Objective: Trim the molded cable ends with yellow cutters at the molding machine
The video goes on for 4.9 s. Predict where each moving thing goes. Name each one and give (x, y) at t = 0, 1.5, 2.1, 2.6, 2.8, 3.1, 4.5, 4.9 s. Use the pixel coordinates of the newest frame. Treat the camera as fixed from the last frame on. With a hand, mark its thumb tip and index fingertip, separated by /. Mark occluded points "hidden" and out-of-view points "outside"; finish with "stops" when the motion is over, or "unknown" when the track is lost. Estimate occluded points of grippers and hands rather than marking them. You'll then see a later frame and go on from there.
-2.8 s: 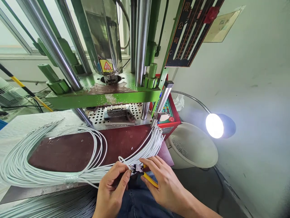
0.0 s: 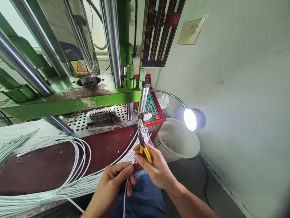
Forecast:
yellow-handled cutters: (144, 147) (137, 164) (136, 166) (135, 164) (139, 165) (140, 166) (133, 166) (133, 165)
white cable with molded end: (130, 168) (120, 163) (120, 160) (121, 158) (121, 161) (119, 158) stops
left hand: (135, 166)/(136, 187) (121, 165)/(119, 183) (121, 166)/(126, 173) (125, 161)/(129, 156) (127, 165)/(132, 168) (122, 162)/(126, 161) (119, 162)/(124, 154) (121, 162)/(126, 154)
right hand: (135, 157)/(136, 156) (141, 165)/(132, 149) (134, 171)/(128, 152) (135, 167)/(130, 150) (132, 169)/(127, 154) (137, 168)/(132, 149) (127, 173)/(123, 162) (128, 171)/(125, 158)

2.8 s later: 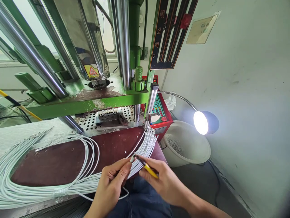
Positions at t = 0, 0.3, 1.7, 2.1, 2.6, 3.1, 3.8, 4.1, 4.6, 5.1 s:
yellow-handled cutters: (147, 167) (148, 168) (141, 168) (141, 167) (165, 159) (157, 163) (148, 168) (147, 166) (146, 169) (144, 165)
white cable with molded end: (130, 162) (127, 159) (127, 158) (128, 157) (122, 156) (139, 162) (132, 164) (130, 163) (131, 158) (130, 160)
left hand: (136, 166)/(140, 170) (130, 163)/(134, 162) (128, 163)/(132, 155) (130, 162)/(134, 155) (125, 156)/(126, 151) (140, 160)/(141, 176) (134, 162)/(134, 178) (134, 161)/(134, 173) (133, 160)/(133, 175) (133, 162)/(133, 173)
right hand: (140, 171)/(135, 155) (145, 170)/(140, 150) (135, 174)/(131, 162) (136, 172)/(133, 159) (160, 167)/(151, 156) (150, 166)/(147, 153) (147, 170)/(142, 153) (151, 166)/(144, 152) (142, 173)/(138, 162) (147, 166)/(142, 149)

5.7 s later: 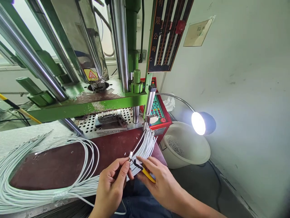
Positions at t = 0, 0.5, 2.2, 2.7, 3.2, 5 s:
yellow-handled cutters: (143, 170) (174, 162) (119, 146) stops
white cable with molded end: (129, 159) (125, 163) (137, 160) (148, 159) (148, 155) hidden
left hand: (132, 163)/(132, 171) (127, 164)/(129, 163) unknown
right hand: (139, 174)/(136, 165) (169, 168)/(163, 161) (137, 153)/(132, 162) (156, 138)/(149, 146) (164, 134)/(159, 135) unknown

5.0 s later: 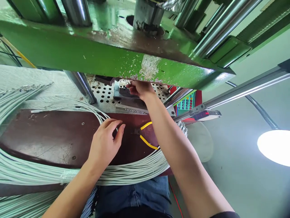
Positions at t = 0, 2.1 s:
left hand: (123, 126)/(123, 124) (122, 97)/(120, 94)

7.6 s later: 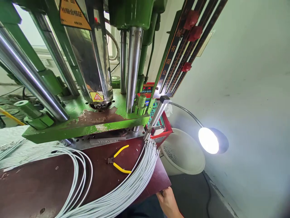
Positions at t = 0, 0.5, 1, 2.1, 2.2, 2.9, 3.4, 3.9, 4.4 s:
small bunch of white cables: hidden hidden hidden (118, 182) (113, 186) (107, 190) (108, 186) (110, 185) (126, 188)
right hand: (154, 186)/(152, 191) (140, 163)/(140, 162) (121, 177)/(127, 175) (111, 143)/(113, 141) (111, 178)/(112, 168) (118, 191)/(116, 186) (125, 181)/(125, 175) (134, 177)/(134, 173) (143, 161)/(151, 167)

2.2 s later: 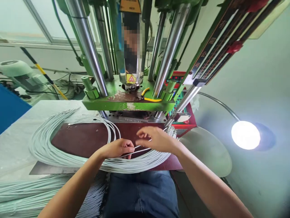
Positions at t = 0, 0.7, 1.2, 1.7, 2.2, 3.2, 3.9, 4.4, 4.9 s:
small bunch of white cables: (137, 149) (132, 152) (133, 149) (135, 149) (148, 153) (174, 156) hidden hidden (151, 162)
left hand: (137, 152)/(133, 157) (126, 156)/(125, 154) (119, 155)/(118, 159) (121, 154)/(118, 158) (132, 166)/(133, 165) (177, 157)/(176, 168) unknown
right hand: (138, 142)/(138, 136) (140, 155)/(139, 152) (147, 150)/(146, 146) (155, 148)/(154, 147) (166, 137)/(171, 145) (175, 137)/(165, 135) (164, 148)/(163, 151) (145, 145)/(144, 146) (152, 149)/(147, 147)

